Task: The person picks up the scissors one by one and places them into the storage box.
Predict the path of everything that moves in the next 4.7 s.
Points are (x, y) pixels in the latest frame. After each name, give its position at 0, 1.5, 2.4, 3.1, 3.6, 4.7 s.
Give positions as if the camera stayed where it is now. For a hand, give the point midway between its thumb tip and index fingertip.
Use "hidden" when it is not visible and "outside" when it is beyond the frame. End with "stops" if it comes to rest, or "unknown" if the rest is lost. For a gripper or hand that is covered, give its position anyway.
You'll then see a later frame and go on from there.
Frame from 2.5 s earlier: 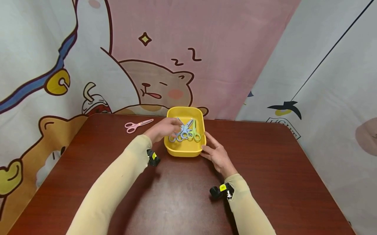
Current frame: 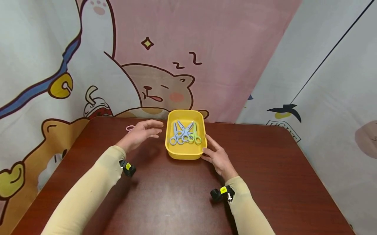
pink scissors: (132, 127) (132, 127) (132, 127) (132, 127) (132, 127) (140, 125)
left hand: (165, 128) (147, 125) (141, 122) (137, 125) (136, 126) (138, 130)

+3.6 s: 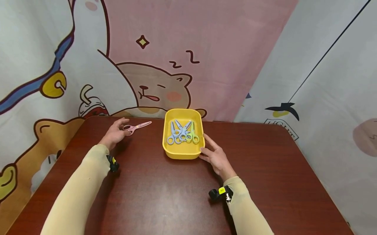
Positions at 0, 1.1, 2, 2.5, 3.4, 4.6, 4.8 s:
pink scissors: (137, 127) (135, 127) (136, 132) (136, 133) (136, 132) (139, 135) (140, 135)
left hand: (133, 126) (135, 130) (136, 136) (137, 138) (137, 138) (142, 139) (144, 138)

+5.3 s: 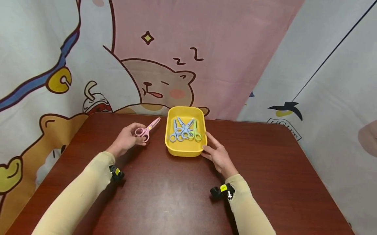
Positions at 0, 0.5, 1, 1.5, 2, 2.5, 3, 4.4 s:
pink scissors: (147, 129) (151, 129) (152, 127) (154, 126) (157, 125) (161, 123) (164, 121) (177, 120)
left hand: (149, 134) (152, 134) (153, 132) (155, 130) (158, 129) (162, 127) (165, 126) (178, 123)

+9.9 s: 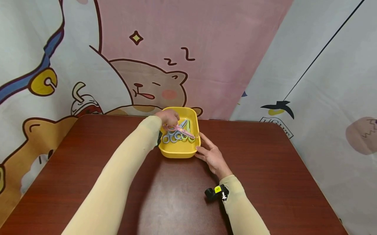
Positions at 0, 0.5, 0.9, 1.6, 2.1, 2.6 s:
left hand: (181, 122) (181, 122) (179, 122) (181, 121) (179, 123) (174, 128)

